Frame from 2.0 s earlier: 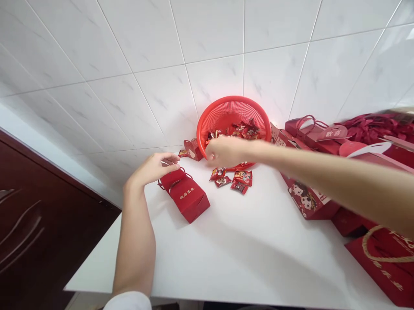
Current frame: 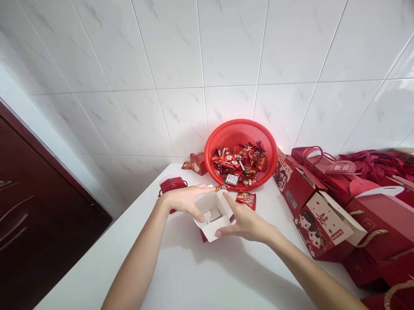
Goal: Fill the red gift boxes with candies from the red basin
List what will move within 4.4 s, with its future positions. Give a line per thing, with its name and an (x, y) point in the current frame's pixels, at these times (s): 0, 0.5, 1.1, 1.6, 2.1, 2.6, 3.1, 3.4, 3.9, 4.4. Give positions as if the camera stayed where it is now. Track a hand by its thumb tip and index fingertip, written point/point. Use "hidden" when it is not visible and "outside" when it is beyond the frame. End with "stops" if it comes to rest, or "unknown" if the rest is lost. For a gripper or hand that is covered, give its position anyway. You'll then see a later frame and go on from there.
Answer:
red gift box with gold emblem and lettering: (214, 216) (218, 221) (224, 223) stops
red and gold snack packet: hidden hidden (257, 162) (226, 171) (218, 170) (216, 171) (215, 170) (217, 174) (222, 182) (217, 186)
dark red wrapped candy: (247, 212) (247, 212) (247, 212) (247, 212) (247, 212) (247, 212) (239, 190) (233, 176) (226, 175) (218, 184)
left hand: (203, 222)/(218, 192) (209, 228)/(226, 191) (220, 195)/(220, 174) (231, 173)/(230, 167) (223, 169)/(221, 165) (221, 170)/(218, 165) (218, 170)/(215, 161) (219, 172)/(221, 166) (227, 177)/(228, 179) (217, 186)/(218, 188)
right hand: (217, 236)/(217, 197) (229, 214)/(228, 198) (263, 161)/(255, 159) (234, 161)/(237, 166) (240, 208)/(244, 201) (245, 215)/(241, 211) unknown

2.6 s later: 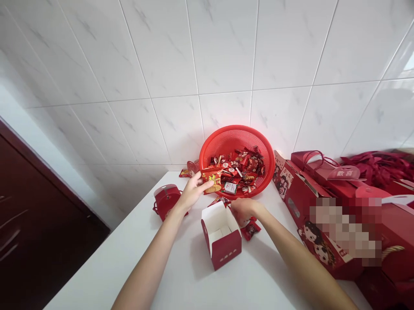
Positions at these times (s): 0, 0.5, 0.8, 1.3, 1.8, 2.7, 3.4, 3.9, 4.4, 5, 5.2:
red and gold snack packet: (212, 181) (211, 180) (213, 184) (219, 193) (214, 197) (210, 196) (209, 197) (210, 198) (208, 198) (209, 200) (211, 200)
dark red wrapped candy: (250, 229) (237, 205) (228, 189) (221, 188) (214, 195) (209, 194) (208, 195) (209, 196) (205, 197) stops
left hand: (216, 181)/(214, 174) (214, 181)/(211, 170) (215, 183)/(218, 175) (223, 187)/(225, 189) (214, 196)/(216, 198) (208, 193)/(209, 195) (207, 194)/(208, 195) (209, 194)/(210, 196) (206, 194)/(208, 194) (207, 195)/(209, 197) (210, 196)/(212, 198)

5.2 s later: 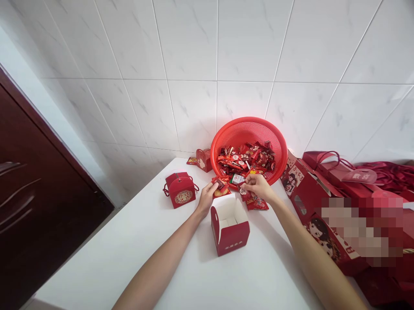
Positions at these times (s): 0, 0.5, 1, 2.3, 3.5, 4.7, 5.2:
red gift box with gold emblem and lettering: (230, 226) (230, 226) (230, 226) (233, 228) (231, 229) (237, 222) (316, 146)
red and gold snack packet: (221, 187) (221, 187) (222, 179) (228, 218) hidden hidden hidden
dark red wrapped candy: (220, 183) (220, 185) (221, 174) hidden hidden hidden hidden
left hand: (221, 183)/(221, 185) (221, 183)/(221, 186) (221, 172)/(223, 172) (232, 210)/(248, 201) (226, 219)/(230, 206) (242, 211)/(229, 212) (245, 186)/(237, 198)
right hand: (239, 186)/(247, 185) (240, 190)/(247, 190) (241, 178)/(247, 178) unknown

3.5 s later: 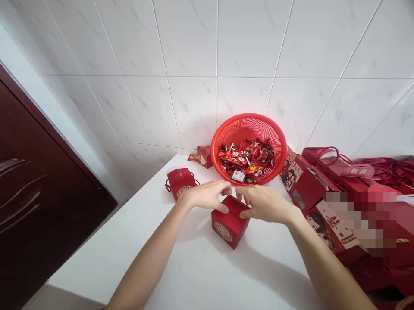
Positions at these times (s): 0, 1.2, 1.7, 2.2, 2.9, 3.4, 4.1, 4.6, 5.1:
red gift box with gold emblem and lettering: (230, 222) (236, 216) (311, 141) outside outside hidden hidden hidden hidden
red gift box with cord handles: (182, 184) (182, 184) (182, 184) (182, 184) (182, 184) (182, 184) (213, 195) (234, 212) (235, 213)
left hand: (226, 212)/(230, 200) (241, 204)/(229, 206) (244, 179)/(236, 191) (253, 195)/(238, 200) (241, 189)/(233, 192) (198, 167)/(195, 164) (213, 192)/(222, 179) (220, 197)/(238, 180) (216, 201)/(232, 191)
right hand: (242, 213)/(241, 203) (230, 218)/(235, 198) (318, 95)/(340, 102) outside outside unknown

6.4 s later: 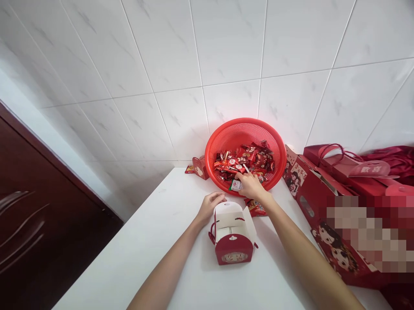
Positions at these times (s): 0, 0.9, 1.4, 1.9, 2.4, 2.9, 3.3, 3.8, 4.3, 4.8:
candy packet with white label and green edge: (235, 185) hidden hidden (230, 199) (229, 200) (228, 200) (225, 193) (219, 182) (235, 211) hidden
small bright red wrapped candy: hidden hidden (240, 171) (230, 184) (221, 195) (221, 196) (222, 197) (215, 176) hidden hidden
red and white wrapped candy: hidden hidden hidden hidden hidden (252, 168) (244, 179) (254, 215) hidden hidden
left hand: (227, 195)/(226, 196) (231, 209)/(231, 210) (229, 210)/(229, 210) (223, 197)/(227, 198) (226, 195)/(227, 196) (225, 194)/(226, 196) (226, 197)/(227, 197) (215, 181)/(215, 173) (240, 225)/(241, 212) (228, 231)/(234, 211)
right hand: (242, 188)/(236, 180) (244, 211)/(235, 209) (243, 181)/(238, 179) (234, 185)/(231, 190) (245, 179)/(239, 176) (251, 166)/(251, 162) (243, 178)/(241, 171) (243, 220)/(238, 217) (259, 241)/(249, 236) (256, 230)/(249, 219)

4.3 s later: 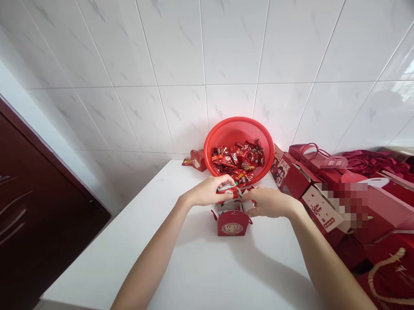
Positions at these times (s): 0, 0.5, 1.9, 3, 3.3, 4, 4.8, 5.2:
red gift box with cord handles: (232, 216) (233, 214) (231, 220) (235, 207) (235, 204) (238, 206) (245, 208) (246, 199)
left hand: (236, 198)/(236, 190) (225, 203)/(231, 190) (233, 215)/(223, 209) (232, 182)/(232, 169) (238, 183)/(242, 170) (239, 185)/(241, 172) (239, 203)/(239, 202) (241, 187)/(242, 182)
right hand: (249, 213)/(241, 211) (247, 206)/(241, 198) (234, 210)/(244, 207) (237, 185)/(237, 184) (233, 185)/(234, 180) (240, 186)/(239, 186) (241, 194)/(244, 189) (246, 175)/(255, 175)

